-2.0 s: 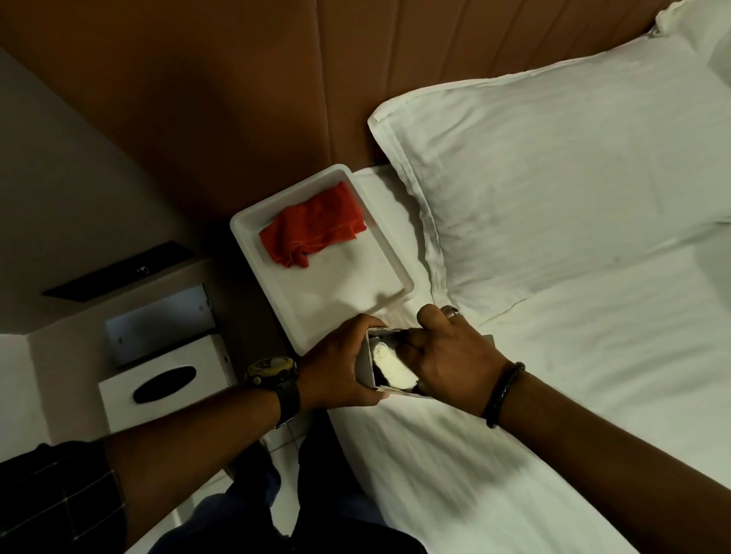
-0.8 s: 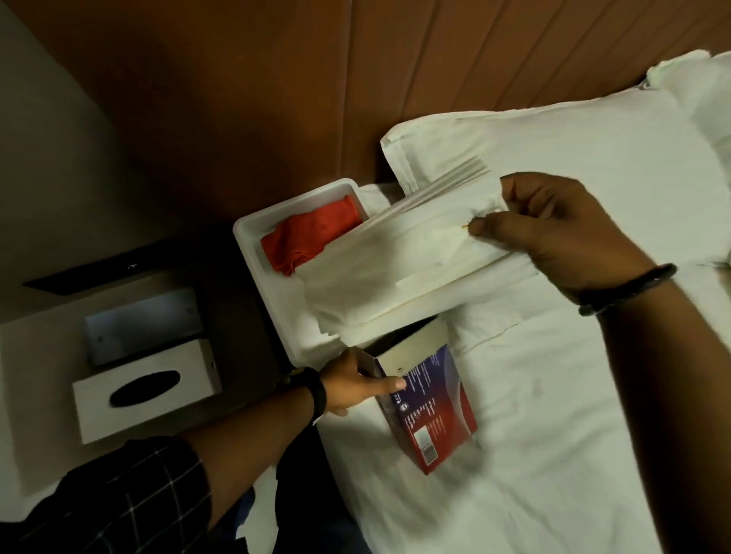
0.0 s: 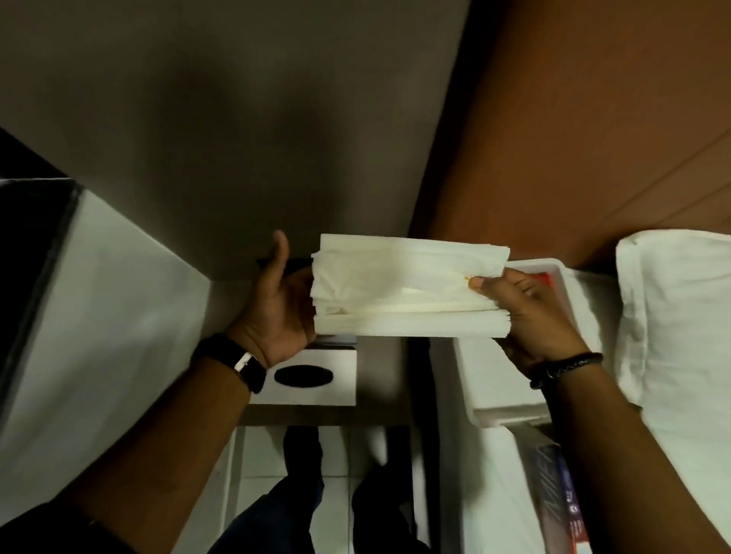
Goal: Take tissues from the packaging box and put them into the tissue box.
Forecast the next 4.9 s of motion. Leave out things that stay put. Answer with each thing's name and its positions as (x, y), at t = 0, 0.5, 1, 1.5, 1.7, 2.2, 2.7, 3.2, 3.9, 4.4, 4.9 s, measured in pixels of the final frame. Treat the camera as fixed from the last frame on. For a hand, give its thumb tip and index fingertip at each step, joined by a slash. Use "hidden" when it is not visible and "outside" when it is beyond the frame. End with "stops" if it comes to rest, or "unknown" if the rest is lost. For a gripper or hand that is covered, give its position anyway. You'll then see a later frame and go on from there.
stack of white tissues: (409, 287) (294, 263) (305, 315) (310, 318) (311, 317) (308, 318) stops
white tissue box cover with oval slot: (304, 376) (304, 376) (304, 376) (304, 376) (304, 376) (304, 376) (304, 376) (304, 376) (301, 320) (309, 314) (311, 316)
left hand: (288, 235)/(346, 249) (248, 251)/(254, 245) (275, 306)/(279, 305) (279, 310)/(280, 307) (280, 312)/(278, 305) (301, 341)/(294, 294) (299, 343)/(290, 293) (259, 341)/(259, 348) (248, 318)/(252, 319) (264, 311)/(266, 313) (267, 311)/(268, 317)
right hand: (470, 282)/(458, 273) (333, 261)/(332, 262) (328, 312)/(329, 315) (337, 316)/(344, 328) (339, 314)/(345, 326) (313, 337)/(325, 295) (316, 340)/(329, 294) (354, 353)/(347, 356) (343, 321)/(345, 329) (344, 312)/(350, 320) (349, 317)/(351, 330)

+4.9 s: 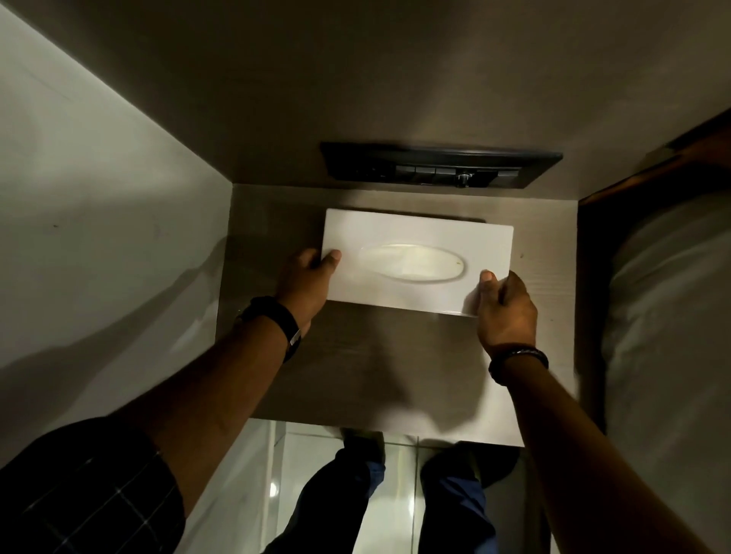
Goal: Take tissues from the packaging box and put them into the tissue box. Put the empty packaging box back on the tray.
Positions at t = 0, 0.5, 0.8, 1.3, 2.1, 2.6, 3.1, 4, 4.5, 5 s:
left hand: (336, 247)/(336, 257) (332, 246)/(331, 258) (331, 239)/(330, 253) (332, 236)/(329, 254) (333, 241)/(330, 264) (404, 339)/(401, 354) outside unknown
right hand: (491, 271)/(488, 293) (486, 265)/(481, 286) (493, 250)/(484, 257) (495, 249)/(487, 259) (490, 260)/(491, 257) (611, 335)/(594, 333) unknown

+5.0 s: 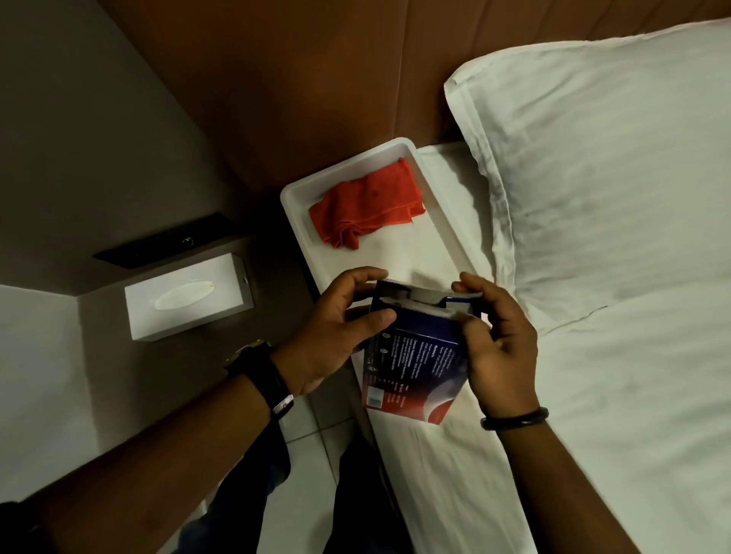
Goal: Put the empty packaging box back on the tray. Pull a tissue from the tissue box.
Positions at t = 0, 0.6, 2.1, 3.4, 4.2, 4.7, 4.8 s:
red and blue cardboard packaging box: (416, 356) (414, 363) (390, 254) (387, 273) (352, 271) hidden hidden
left hand: (389, 313)/(387, 274) (382, 309)/(373, 296) (327, 266)/(331, 245) (348, 302)/(314, 253) (146, 313)/(126, 297) (174, 324)/(144, 278) (173, 327)/(145, 276)
right hand: (467, 315)/(463, 276) (482, 315)/(477, 302) (456, 220)/(459, 213) (452, 275)/(455, 249) (200, 268)/(211, 256) (179, 297)/(189, 284) (177, 299)/(186, 285)

